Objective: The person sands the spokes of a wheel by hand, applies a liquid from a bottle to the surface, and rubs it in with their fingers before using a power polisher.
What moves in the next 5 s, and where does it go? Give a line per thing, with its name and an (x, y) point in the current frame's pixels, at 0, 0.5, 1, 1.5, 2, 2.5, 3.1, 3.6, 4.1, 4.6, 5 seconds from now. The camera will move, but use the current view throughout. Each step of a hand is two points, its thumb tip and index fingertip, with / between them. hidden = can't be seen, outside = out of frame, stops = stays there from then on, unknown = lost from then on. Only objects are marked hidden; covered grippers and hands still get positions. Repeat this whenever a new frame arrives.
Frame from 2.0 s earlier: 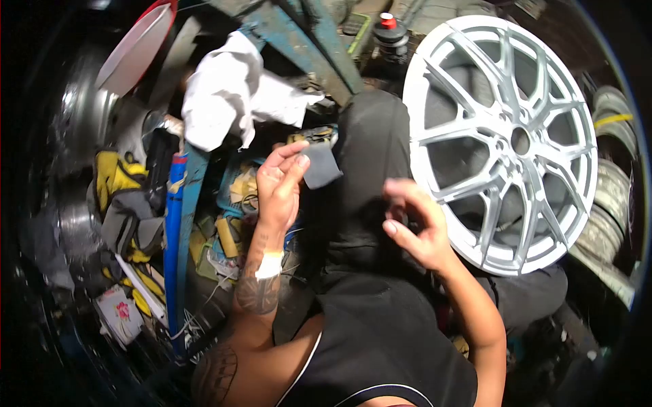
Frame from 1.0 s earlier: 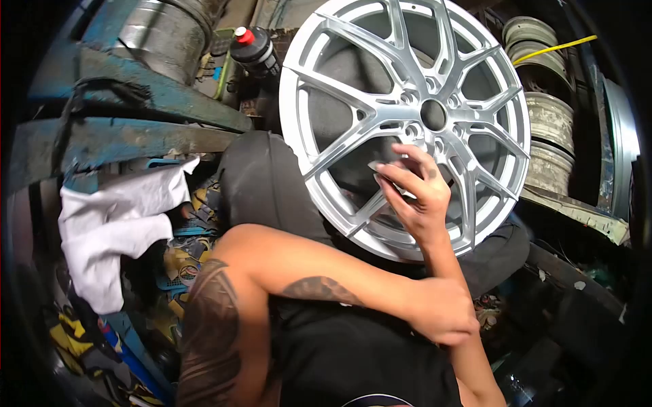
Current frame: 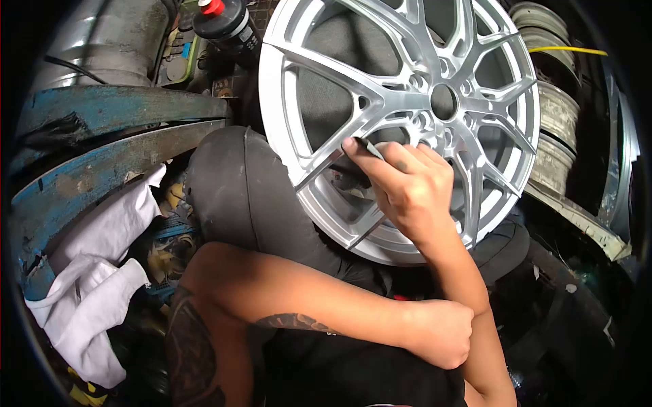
small gray sandpaper piece: (367, 149) (362, 144) (366, 150) (377, 135) (375, 132) (379, 142) (370, 147) (385, 154) (365, 150) (378, 140) (499, 154)
left hand: (443, 351)/(442, 343) (440, 352)/(441, 342) (441, 352)/(441, 343) (441, 351)/(441, 342) (436, 351)/(438, 342) (435, 350)/(435, 341) (435, 346)/(435, 336) (432, 346)/(434, 337) (434, 348)/(434, 337) (433, 342)/(432, 333) (458, 327)/(456, 319)
right hand: (371, 172)/(351, 154) (368, 165)/(352, 151) (368, 168)/(352, 154) (371, 157)/(355, 140) (378, 155)/(367, 139) (382, 167)/(367, 144) (380, 169)/(361, 145) (391, 180)/(377, 155) (373, 177)/(362, 155) (381, 167)/(365, 141) (480, 173)/(488, 144)

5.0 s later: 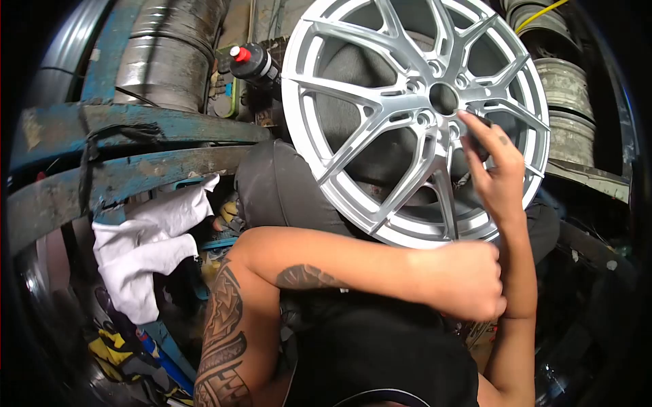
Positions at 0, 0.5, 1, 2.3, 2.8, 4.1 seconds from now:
small gray sandpaper piece: (477, 120) (507, 110) (436, 212) hidden hidden hidden
black polish bottle with red cap: (255, 65) (255, 65) (255, 65) hidden (262, 42) (426, 46)
left hand: (477, 302)/(474, 293) (433, 185)/(413, 131) (436, 233)/(416, 191) (258, 92)/(247, 92) (252, 33)/(259, 43) outside/(436, 17)
right hand: (468, 144)/(460, 113) (496, 130)/(498, 103) (448, 228)/(447, 210) (474, 167)/(476, 157) (472, 170)/(474, 158) (465, 142)/(448, 117)

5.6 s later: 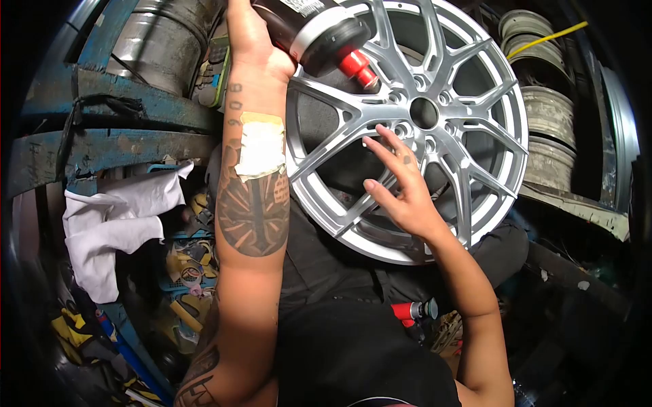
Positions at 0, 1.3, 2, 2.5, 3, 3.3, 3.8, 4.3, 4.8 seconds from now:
black polish bottle with red cap: (311, 25) (308, 31) (323, 45) (328, 50) (335, 54) (351, 56) (364, 56) (355, 66) (351, 60)
right hand: (370, 185)/(367, 141) (339, 177)/(331, 146) (381, 235)/(370, 204) (366, 247)/(368, 206) (363, 258)/(365, 217) (389, 228)/(404, 180) (476, 174)/(385, 124) (381, 240)/(378, 204) (376, 238)/(371, 207)

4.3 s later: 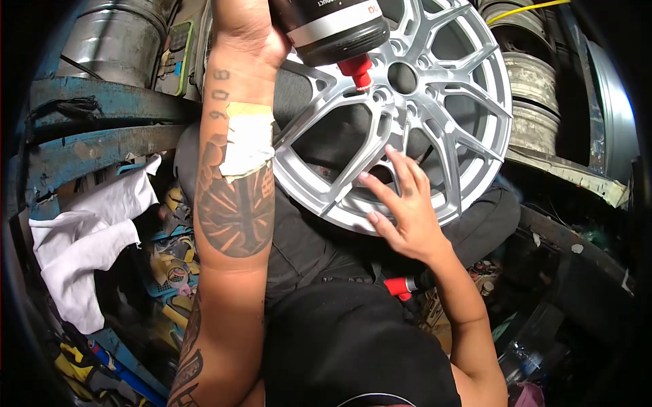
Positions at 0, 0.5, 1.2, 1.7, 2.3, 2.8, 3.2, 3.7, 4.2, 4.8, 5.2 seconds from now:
black polish bottle with red cap: (331, 24) (332, 18) outside outside (208, 30) (215, 23) (217, 18) (213, 24) stops
left hand: outside outside outside outside (196, 25)/(194, 23) (189, 2)/(191, 25) (191, 3)/(190, 25) (175, 12)/(187, 23) outside outside (459, 229)/(453, 224)
right hand: (370, 214)/(364, 177) (364, 213)/(356, 180) (368, 226)/(362, 188) (496, 209)/(503, 191) (471, 269)/(467, 247) (445, 235)/(453, 208) (406, 185)/(414, 154) (405, 187)/(414, 158) (464, 263)/(474, 242) (422, 295)/(437, 289) (403, 307)/(419, 289)

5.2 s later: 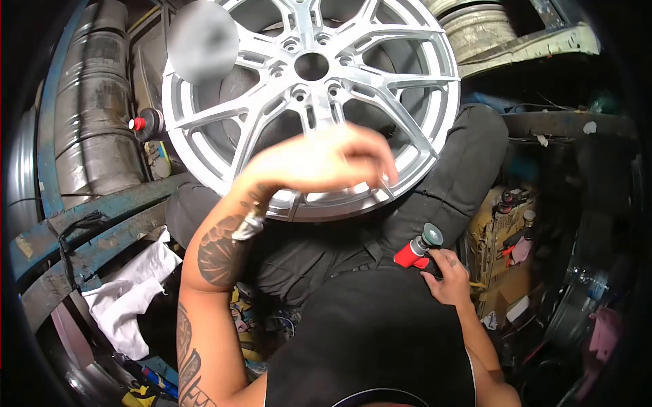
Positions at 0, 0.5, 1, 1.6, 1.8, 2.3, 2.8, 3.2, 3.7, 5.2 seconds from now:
red power polisher with green pad: (415, 249) (447, 215) (362, 124) (344, 112) (346, 115) (346, 117) (349, 122) (346, 114) (345, 116) (354, 107)
left hand: (380, 178)/(387, 175) (422, 283)/(425, 241) (389, 125)/(405, 130) (366, 108)/(385, 116) (366, 109)/(384, 119) (366, 109)/(386, 122) (369, 114)/(390, 130) (368, 111)/(389, 127) (367, 113)/(383, 129) (382, 113)/(401, 133)
right hand: (425, 275)/(431, 251) (448, 263)/(446, 225) (378, 166)/(383, 140) (353, 153)/(369, 137) (355, 154)/(373, 142) (359, 154)/(380, 144) (355, 159)/(373, 149) (352, 156)/(373, 148) (349, 155)/(370, 145) (367, 142)/(370, 140)

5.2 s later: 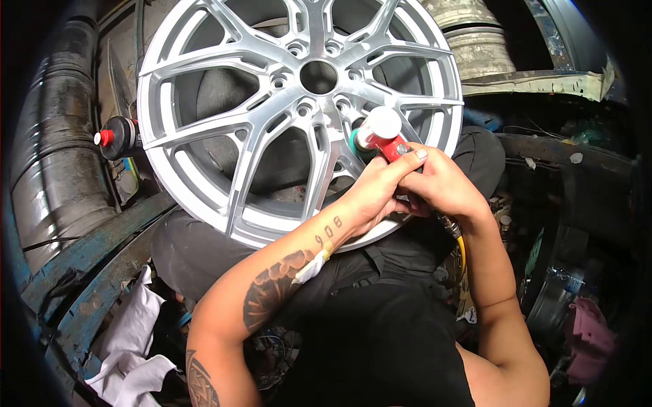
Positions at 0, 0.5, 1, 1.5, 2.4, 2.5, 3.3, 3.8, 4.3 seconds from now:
red power polisher with green pad: (378, 133) (377, 149) (378, 158) (387, 169) (385, 169) (381, 164) (381, 162) (380, 162) (384, 168)
left hand: (419, 150)/(426, 166) (419, 166)/(427, 178) (420, 171)/(428, 181) (429, 183)/(433, 189) (423, 182)/(427, 186) (419, 176)/(424, 182) (421, 173)/(430, 187) (418, 170)/(431, 187) (427, 184)/(436, 191)
right hand: (396, 176)/(394, 171) (401, 194)/(398, 187) (404, 199)/(398, 190) (408, 211)/(401, 194) (402, 209)/(410, 198) (398, 204)/(406, 191) (399, 203)/(402, 191) (403, 204)/(395, 192) (408, 211)/(401, 192)

